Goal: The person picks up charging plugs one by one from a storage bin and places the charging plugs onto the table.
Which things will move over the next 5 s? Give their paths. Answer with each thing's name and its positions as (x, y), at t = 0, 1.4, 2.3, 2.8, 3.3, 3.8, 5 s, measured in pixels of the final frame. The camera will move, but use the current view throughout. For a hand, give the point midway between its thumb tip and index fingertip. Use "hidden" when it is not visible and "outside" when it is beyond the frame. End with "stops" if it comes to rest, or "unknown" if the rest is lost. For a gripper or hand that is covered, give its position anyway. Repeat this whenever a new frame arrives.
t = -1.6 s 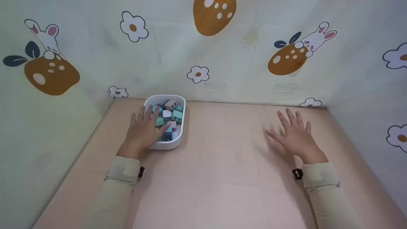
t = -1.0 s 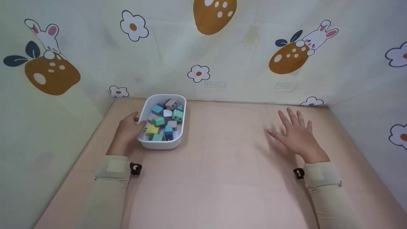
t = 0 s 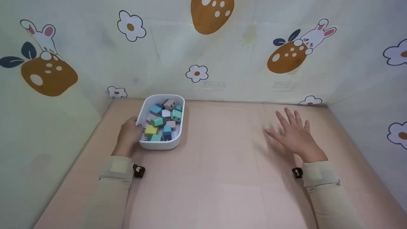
white plastic storage bin: (162, 122) (184, 123) (195, 129) stops
green charging plug: (157, 122) (180, 122) (190, 127) stops
blue charging plug: (167, 133) (191, 133) (201, 140) (202, 144) stops
green charging plug: (155, 137) (178, 138) (189, 144) stops
left hand: (137, 123) (160, 123) (171, 129) (172, 129) stops

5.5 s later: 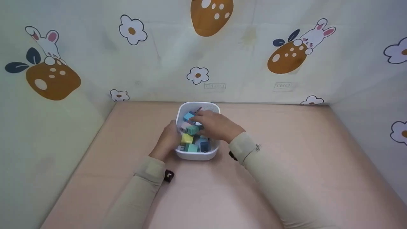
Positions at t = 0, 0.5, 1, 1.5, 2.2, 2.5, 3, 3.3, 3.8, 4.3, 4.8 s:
green charging plug: (193, 130) (191, 131) (190, 132) (189, 133) (192, 126) (198, 123) (212, 114) (224, 111) (235, 112) (238, 113) (238, 119)
right hand: (191, 130) (186, 134) (188, 133) (187, 135) (186, 131) (192, 126) (206, 117) (218, 113) (229, 113) (234, 116) (234, 122)

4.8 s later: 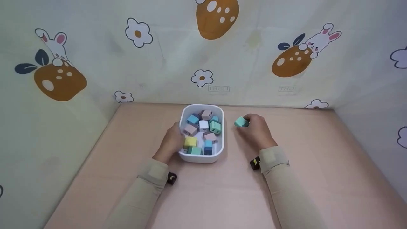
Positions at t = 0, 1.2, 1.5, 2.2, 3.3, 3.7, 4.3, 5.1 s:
right hand: (238, 126) (241, 133) (242, 134) (246, 133) (246, 132) (245, 128) (241, 121) (221, 126)

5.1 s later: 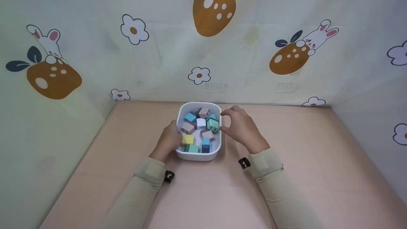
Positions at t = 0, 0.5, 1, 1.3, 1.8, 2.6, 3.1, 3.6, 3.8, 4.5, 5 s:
blue charging plug: (206, 145) (206, 145) (206, 145) (205, 144) (205, 143) (206, 136) (206, 136) (208, 130) (211, 129) (224, 124) (233, 122)
right hand: (218, 124) (203, 136) (196, 147) (198, 148) (197, 147) (201, 137) (200, 138) (203, 132) (205, 131) (218, 127) (227, 125)

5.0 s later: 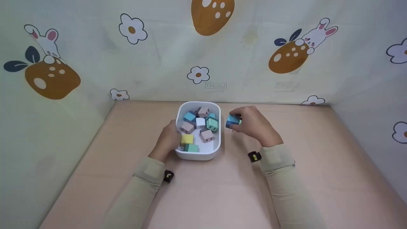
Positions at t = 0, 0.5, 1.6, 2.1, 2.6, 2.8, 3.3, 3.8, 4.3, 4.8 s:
blue charging plug: (233, 121) (241, 118) (253, 117) (255, 120) (255, 122) (256, 123) (254, 125) stops
right hand: (226, 124) (235, 120) (249, 118) (251, 121) (251, 124) stops

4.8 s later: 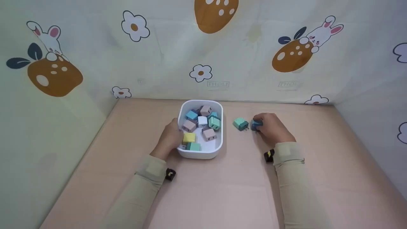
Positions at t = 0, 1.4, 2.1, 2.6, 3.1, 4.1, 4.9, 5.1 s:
right hand: (252, 126) (242, 118) (226, 122) (210, 129) (200, 139) (193, 148) stops

